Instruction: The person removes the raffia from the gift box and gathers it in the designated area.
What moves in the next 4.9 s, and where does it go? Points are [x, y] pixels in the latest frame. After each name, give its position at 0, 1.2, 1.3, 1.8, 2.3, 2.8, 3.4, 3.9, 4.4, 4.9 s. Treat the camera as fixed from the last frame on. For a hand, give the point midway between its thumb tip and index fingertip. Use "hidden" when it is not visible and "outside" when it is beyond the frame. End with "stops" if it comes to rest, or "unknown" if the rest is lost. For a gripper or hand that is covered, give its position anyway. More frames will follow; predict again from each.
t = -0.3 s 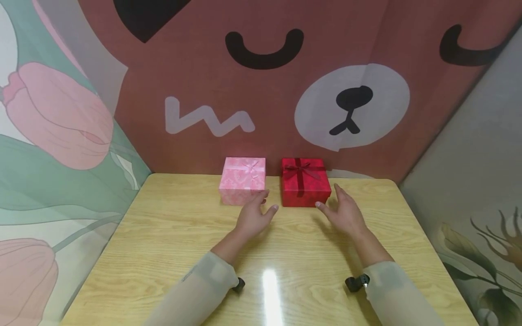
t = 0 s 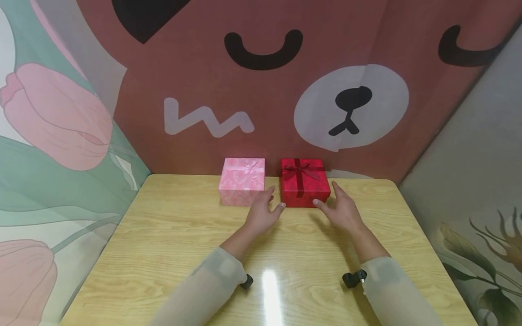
red gift box lid with ribbon bow: [305, 177] [305, 176] [305, 177] [305, 177] [303, 180] [301, 185] [299, 192] [298, 197] [296, 204] [293, 210]
red gift box base: [305, 201] [305, 201] [305, 201] [305, 201] [302, 206] [301, 210] [299, 219] [296, 226] [294, 232] [291, 240]
left hand: [282, 195] [289, 186] [289, 186] [288, 187] [287, 190] [285, 196] [282, 204] [280, 209] [277, 216] [275, 223]
right hand: [327, 191] [322, 185] [322, 185] [322, 186] [321, 190] [319, 195] [318, 202] [315, 209] [314, 216] [313, 224]

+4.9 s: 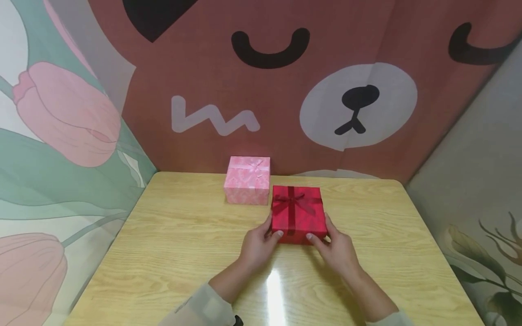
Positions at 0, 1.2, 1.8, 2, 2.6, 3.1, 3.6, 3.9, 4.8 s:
red gift box lid with ribbon bow: [298, 209] [283, 216] [281, 214] [281, 214] [280, 213] [280, 208] [273, 204] [265, 202] [238, 199]
red gift box base: [296, 238] [282, 247] [282, 218] stops
left hand: [279, 222] [264, 231] [261, 228] [261, 227] [261, 227] [259, 222] [252, 220] [244, 218] [215, 214]
right hand: [318, 223] [303, 231] [302, 229] [301, 229] [303, 228] [302, 224] [296, 220] [288, 219] [263, 216]

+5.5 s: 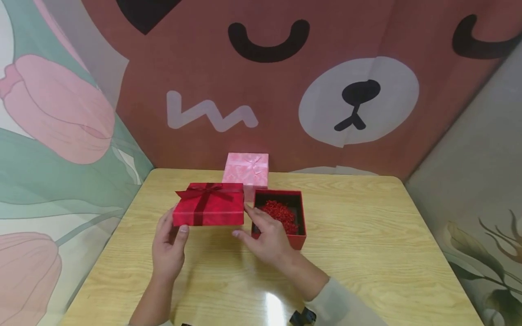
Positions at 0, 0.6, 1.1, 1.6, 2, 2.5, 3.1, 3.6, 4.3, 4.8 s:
red gift box lid with ribbon bow: [210, 203] [196, 205] [191, 210] [188, 211] [191, 213] [190, 210] [191, 208] stops
left hand: [186, 217] [167, 216] [159, 219] [158, 220] [165, 223] [171, 223] [173, 218] [176, 215] [175, 213] [173, 209]
right hand: [240, 219] [225, 222] [216, 228] [210, 234] [214, 226] [212, 221] [210, 217] [211, 215] stops

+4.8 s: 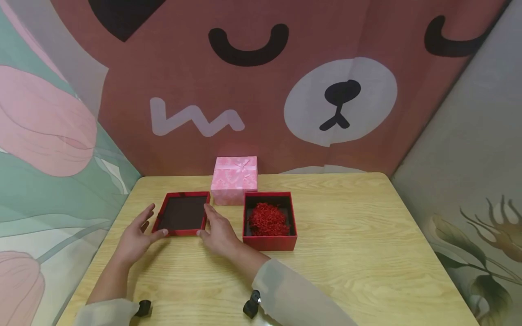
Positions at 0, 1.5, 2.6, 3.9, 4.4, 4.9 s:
bunch of red raffia: [268, 220] [268, 220] [268, 220] [259, 219] [255, 218] [252, 219]
left hand: [162, 217] [206, 218] [243, 222] [253, 222] stops
right hand: [203, 217] [235, 207] [261, 209] [267, 218] [263, 215] [254, 220]

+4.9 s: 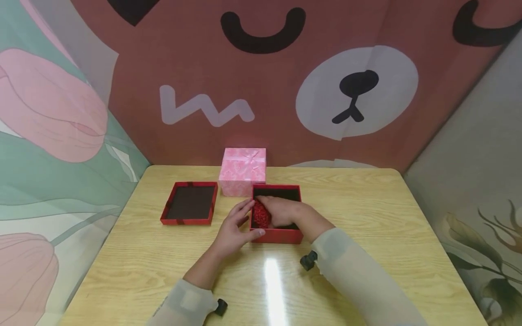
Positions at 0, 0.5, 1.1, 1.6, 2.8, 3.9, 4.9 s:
bunch of red raffia: [261, 214] [262, 218] [263, 220] [270, 217] [293, 205] [330, 199] [349, 204]
right hand: [262, 214] [263, 220] [266, 225] [267, 224] [288, 202] [326, 193] [348, 198]

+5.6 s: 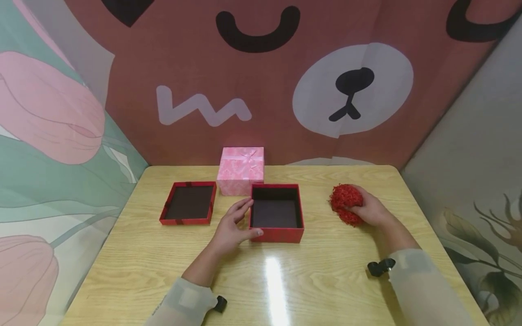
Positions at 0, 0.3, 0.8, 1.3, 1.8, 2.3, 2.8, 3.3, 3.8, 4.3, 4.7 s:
red gift box base: [277, 213] [277, 213] [277, 213] [277, 213] [277, 213] [277, 213] [277, 213] [276, 215] [277, 215] [285, 215] [291, 213]
right hand: [350, 197] [351, 195] [352, 194] [352, 191] [343, 192] [323, 201] [305, 215] [298, 216] [299, 216] [307, 217] [313, 216]

